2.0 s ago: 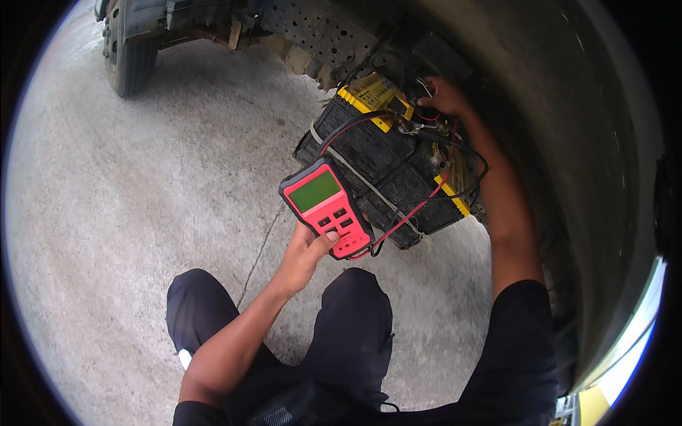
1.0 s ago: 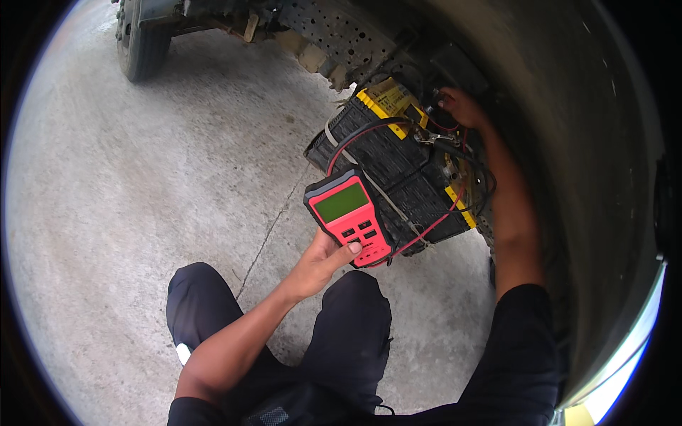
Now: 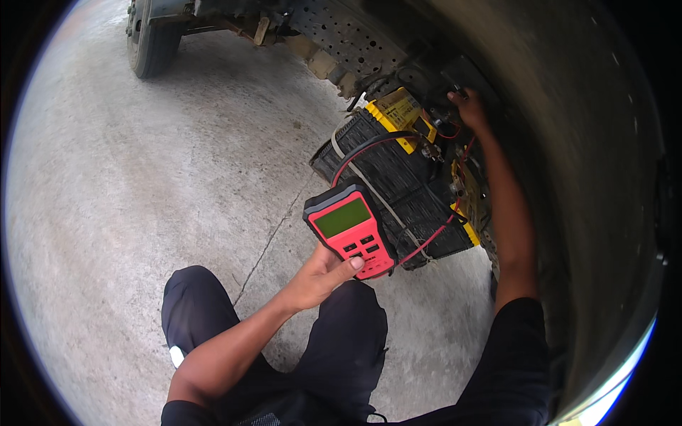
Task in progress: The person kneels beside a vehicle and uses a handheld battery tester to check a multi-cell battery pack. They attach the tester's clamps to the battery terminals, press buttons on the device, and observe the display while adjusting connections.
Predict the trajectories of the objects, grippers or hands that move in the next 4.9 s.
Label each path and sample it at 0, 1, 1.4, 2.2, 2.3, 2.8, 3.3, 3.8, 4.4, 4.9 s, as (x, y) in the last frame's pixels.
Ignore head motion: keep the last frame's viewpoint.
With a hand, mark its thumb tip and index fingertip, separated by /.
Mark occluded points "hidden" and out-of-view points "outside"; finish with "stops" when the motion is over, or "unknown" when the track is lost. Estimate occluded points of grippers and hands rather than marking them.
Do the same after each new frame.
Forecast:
red handheld battery tester: (351, 229) (338, 230) (341, 229) (341, 229) (344, 227) (337, 226) (341, 222) (326, 216) stops
red tester clamp: (459, 94) (438, 127) (449, 122) (436, 126) (440, 124) (439, 139) stops
left hand: (356, 262)/(352, 221) (351, 259)/(349, 219) (353, 259)/(349, 218) (352, 258)/(349, 216) (352, 256)/(349, 215) (348, 254)/(342, 211) (348, 247)/(343, 214) (327, 239)/(316, 197) stops
right hand: (440, 94)/(449, 96) (433, 130)/(443, 126) (444, 109)/(447, 126) (436, 126)/(447, 129) (433, 126)/(445, 127) (437, 119)/(439, 110) (411, 251)/(411, 216) (335, 233)/(337, 196) stops

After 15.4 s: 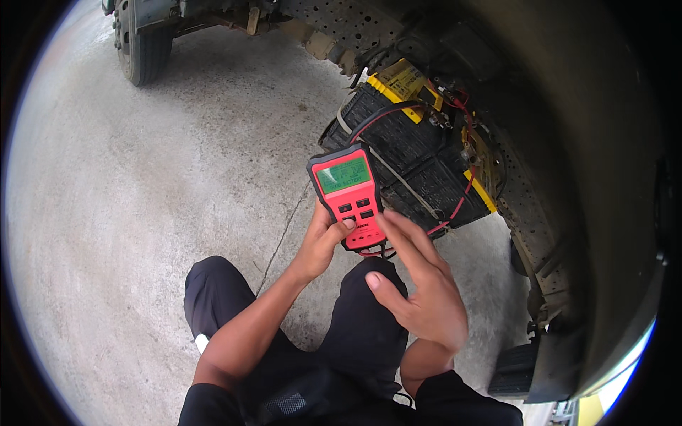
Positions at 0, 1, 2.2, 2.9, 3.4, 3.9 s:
red handheld battery tester: (348, 197) (344, 198) (351, 207) (322, 208) (312, 204) (329, 198)
red tester clamp: (456, 101) (445, 89) (491, 181) (441, 156) (437, 154) (417, 209)
black tester clamp: (444, 128) (444, 128) (444, 128) (436, 134) (426, 145) hidden
left hand: (348, 222)/(344, 184) (345, 222)/(350, 184) (354, 228)/(361, 197) (304, 223)/(343, 193) (290, 220)/(331, 186) (325, 208)/(346, 181)
right hand: (377, 269)/(382, 220) (441, 95)/(451, 89) (491, 190)/(494, 185) (464, 129)/(439, 155) (441, 129)/(414, 142) (404, 207)/(416, 194)

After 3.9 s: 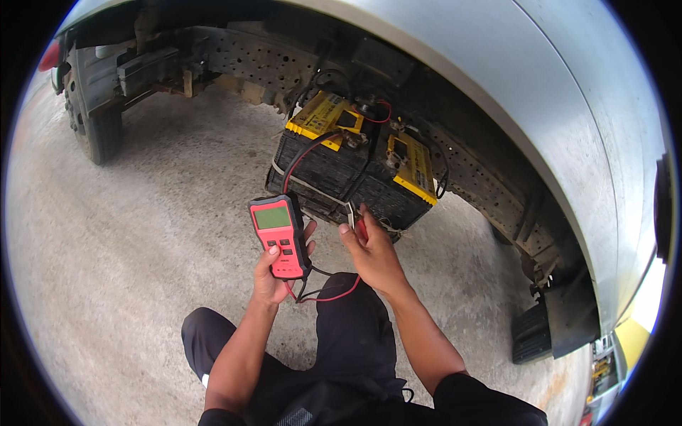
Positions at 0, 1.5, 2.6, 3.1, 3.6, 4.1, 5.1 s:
red handheld battery tester: (279, 236) (311, 257) (330, 266) (314, 261) (314, 242) (319, 241) (323, 234)
red tester clamp: (358, 224) (422, 163) stops
black tester clamp: hidden (342, 237) (338, 224) (445, 191) (433, 128) (423, 121) (403, 119)
left hand: (277, 246)/(291, 218) (315, 279)/(328, 234) (320, 283)/(336, 262) (315, 283)/(333, 243) (317, 257)/(330, 227) (323, 262)/(337, 226) (332, 246)/(341, 231)
right hand: (346, 226)/(357, 210) (413, 153)/(415, 168) (345, 263)/(335, 225) (425, 198)/(425, 173) (433, 122)/(426, 126) (430, 126)/(427, 121) (403, 117)/(402, 114)

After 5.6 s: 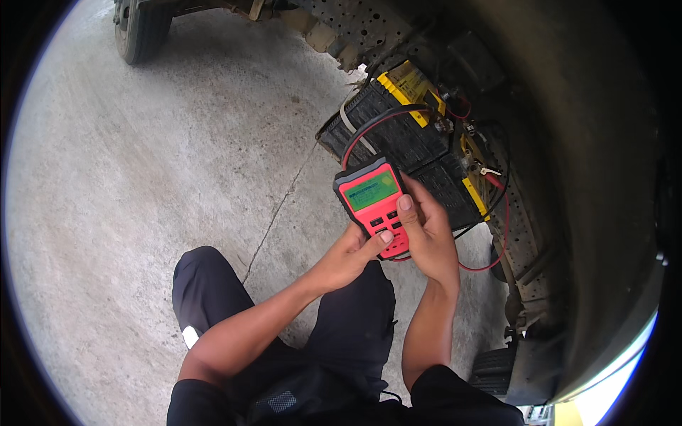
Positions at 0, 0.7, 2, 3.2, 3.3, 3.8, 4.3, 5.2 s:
red handheld battery tester: (377, 209) (376, 211) (360, 207) (370, 209) (372, 208) (373, 209) (371, 209) (377, 207)
red tester clamp: (491, 178) (491, 178) (491, 178) (483, 163) (483, 163) (491, 168) (481, 164) (478, 166)
left hand: (390, 233)/(388, 206) (384, 232)/(388, 212) (371, 230)/(375, 214) (381, 231)/(391, 220) (382, 232)/(393, 220) (384, 232)/(390, 218) (384, 234)/(390, 218) (389, 230)/(397, 218)
right hand: (398, 196)/(391, 177) (384, 228)/(389, 184) (490, 199)/(507, 175) (488, 172)/(485, 154) (487, 170)/(486, 153) (493, 177)/(492, 140) (487, 170)/(486, 154) (480, 174)/(483, 156)

